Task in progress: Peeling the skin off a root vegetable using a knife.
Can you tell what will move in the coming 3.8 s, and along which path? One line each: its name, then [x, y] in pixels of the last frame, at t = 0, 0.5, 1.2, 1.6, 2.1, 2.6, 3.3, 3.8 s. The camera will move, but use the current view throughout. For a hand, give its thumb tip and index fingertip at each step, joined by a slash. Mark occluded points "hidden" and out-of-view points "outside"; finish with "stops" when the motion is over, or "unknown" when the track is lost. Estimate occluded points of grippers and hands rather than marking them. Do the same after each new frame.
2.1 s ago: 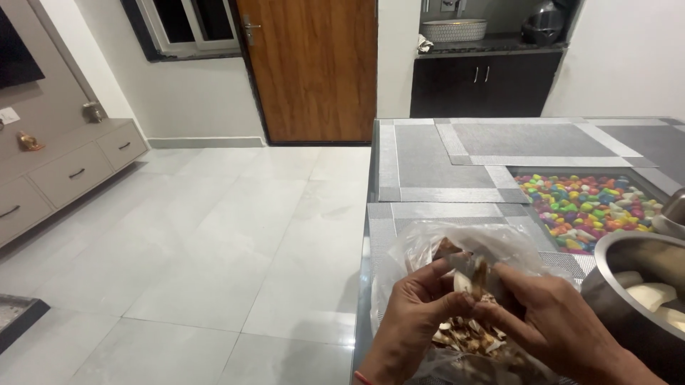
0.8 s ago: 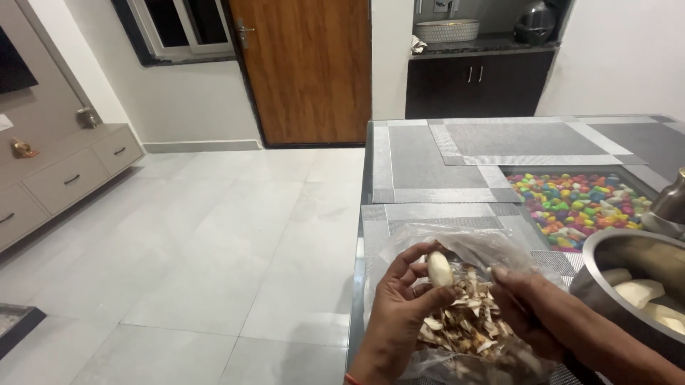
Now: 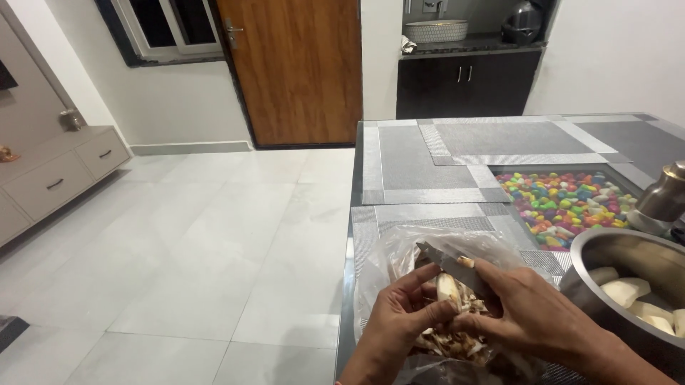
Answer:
kitchen knife: [467, 276] [470, 290] [467, 284] [464, 265] [463, 266] [459, 280] [489, 257] [471, 260]
small peeled taro root: [448, 290] [456, 302] [432, 274] [435, 274] [443, 283] [430, 278] [420, 261] [436, 266]
left hand: [449, 303]/[444, 264] [457, 313]/[460, 296] [441, 283]/[423, 258] [436, 279]/[435, 253] [446, 282]/[450, 269] [439, 278]/[440, 264] [409, 262]/[426, 262] [434, 271]/[440, 271]
right hand: [456, 322]/[463, 278] [460, 330]/[461, 300] [478, 293]/[486, 323] [470, 278]/[476, 306] [459, 289]/[471, 284] [463, 291]/[458, 304] [480, 288]/[492, 286] [451, 280]/[459, 261]

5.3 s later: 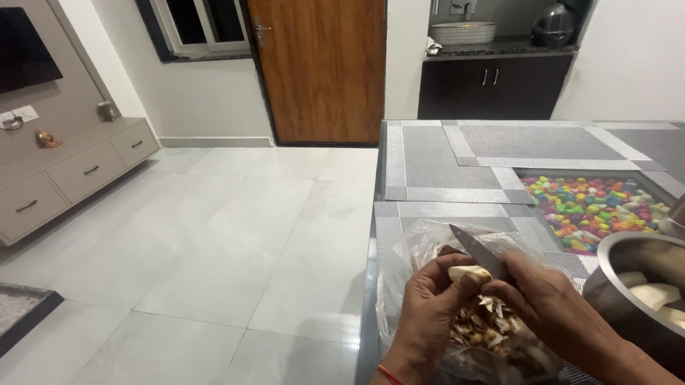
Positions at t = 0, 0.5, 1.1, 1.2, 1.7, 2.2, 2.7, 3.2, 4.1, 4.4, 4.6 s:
kitchen knife: [487, 258] [485, 271] [510, 261] [507, 256] [510, 261] [494, 260] [494, 258] [481, 267] [508, 262] [497, 260] [513, 244]
small peeled taro root: [469, 274] [459, 271] [460, 266] [457, 263] [457, 265] [454, 273] [456, 270] [466, 276] [451, 269] stops
left hand: [474, 273]/[474, 262] [469, 270]/[461, 255] [447, 259]/[452, 248] [445, 258]/[452, 246] [446, 261]/[453, 240] [448, 272]/[455, 241] [452, 266]/[454, 247] [463, 270]/[469, 251] [433, 261]/[445, 244] [435, 263]/[443, 244] [443, 260]/[449, 247]
right hand: [485, 286]/[508, 279] [491, 287]/[488, 291] [505, 286]/[522, 295] [508, 291]/[520, 291] [500, 280]/[523, 294] [480, 284]/[475, 271] [493, 284]/[507, 279] [481, 287]/[494, 289] [498, 283]/[534, 302] [498, 289]/[509, 281] [497, 275]/[515, 284]

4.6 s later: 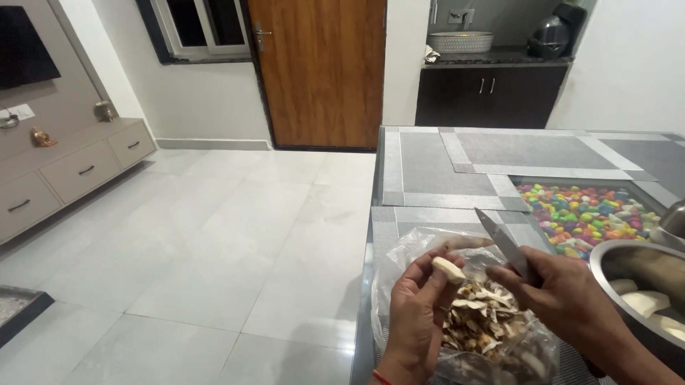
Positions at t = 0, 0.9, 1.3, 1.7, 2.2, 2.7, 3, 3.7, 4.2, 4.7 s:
kitchen knife: [510, 250] [504, 283] [549, 260] outside [509, 275] [489, 274] [492, 286] [503, 295] [498, 297] [502, 291]
small peeled taro root: [448, 271] [471, 288] [527, 273] hidden hidden hidden hidden hidden hidden hidden
left hand: [440, 265]/[447, 252] [459, 274]/[455, 273] [449, 271]/[456, 274] [458, 271]/[464, 271] [452, 270]/[461, 259] [485, 284]/[478, 276] [469, 270]/[470, 273] [427, 268]/[455, 274] [424, 253]/[454, 260] [432, 257]/[474, 264]
right hand: [493, 281]/[511, 290] [481, 299]/[486, 282] [536, 297]/[540, 281] outside [500, 303]/[504, 306] [503, 289]/[497, 281] [505, 306]/[513, 298] [528, 331]/[522, 300] [524, 329]/[520, 306] [521, 325]/[524, 297]

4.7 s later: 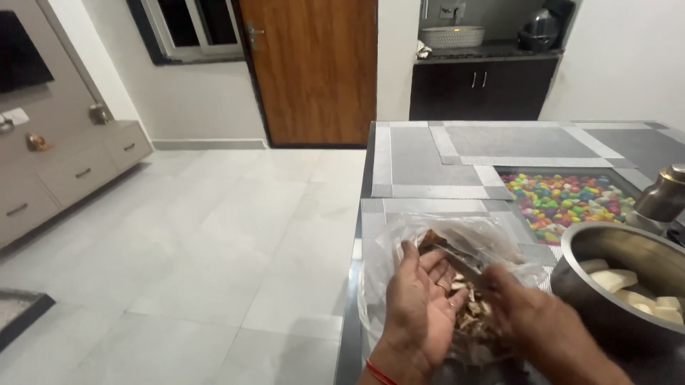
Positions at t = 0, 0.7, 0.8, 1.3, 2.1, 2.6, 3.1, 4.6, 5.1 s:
kitchen knife: [471, 274] [478, 251] [479, 240] [489, 232] [489, 207] [499, 199] [523, 221] [499, 246] [488, 239]
long brown taro root: hidden hidden hidden hidden hidden [451, 221] [433, 250] [449, 254] [462, 254]
clear plastic bag of peels: [452, 295] [452, 295] [457, 295] [464, 286] [459, 282] [456, 286] [453, 290] stops
left hand: [402, 243]/[444, 249] [434, 263]/[446, 249] [423, 261]/[442, 238] [438, 235]/[446, 236] [425, 252]/[429, 253] [441, 228]/[438, 228] [451, 250]/[427, 233] [462, 264]/[461, 241] [459, 262]/[464, 246]
right hand: [487, 304]/[491, 279] [482, 278]/[484, 264] [485, 270]/[485, 248] [485, 254]/[496, 242] [500, 226]/[513, 220] [508, 219]/[518, 211] [509, 250]/[523, 235] [498, 266]/[510, 270] [465, 286]/[492, 253]

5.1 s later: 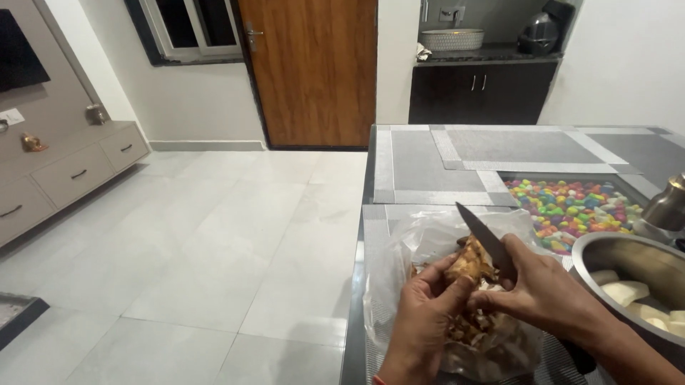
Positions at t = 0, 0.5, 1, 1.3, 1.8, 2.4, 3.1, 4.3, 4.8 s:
kitchen knife: [493, 247] [492, 253] [488, 262] [468, 275] [490, 255] [492, 244] [490, 245] [478, 280] [481, 256]
long brown taro root: [467, 264] [465, 277] [465, 274] [463, 260] [441, 258] [463, 260] [464, 263] [446, 252] [447, 255]
left hand: [465, 273]/[468, 255] [462, 286]/[464, 264] [460, 282]/[464, 262] [458, 280]/[462, 261] [445, 272]/[435, 255] [454, 275]/[451, 255] [455, 278]/[452, 258] [453, 277]/[437, 248] [440, 273]/[432, 250]
right hand: [470, 297]/[496, 262] [468, 301]/[496, 271] [470, 301]/[479, 278] [469, 302]/[465, 291] [494, 273]/[502, 278] [462, 291]/[498, 259] [462, 294]/[484, 268] [480, 287]/[485, 321] [471, 263]/[486, 286]

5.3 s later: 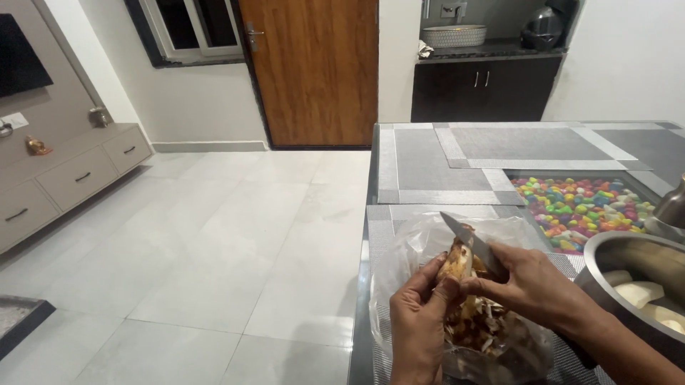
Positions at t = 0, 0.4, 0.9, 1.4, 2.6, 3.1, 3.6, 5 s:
kitchen knife: [484, 252] [458, 276] [499, 246] [493, 248] [503, 238] [485, 253] [458, 278] [473, 281]
long brown taro root: [456, 260] [452, 249] [447, 253] [443, 255] [471, 260] [468, 257] [457, 253] [463, 253]
left hand: [451, 274]/[448, 254] [450, 276]/[446, 260] [450, 275]/[435, 255] [432, 266]/[431, 254] [457, 275]/[462, 259] [455, 274]/[457, 257] [456, 276]/[448, 255] [459, 278]/[450, 254]
right hand: [460, 286]/[478, 273] [457, 291]/[461, 292] [524, 244]/[524, 283] [489, 268]/[517, 269] [474, 276]/[491, 259] [472, 276]/[483, 279] [470, 289]/[457, 290] [468, 298]/[479, 302]

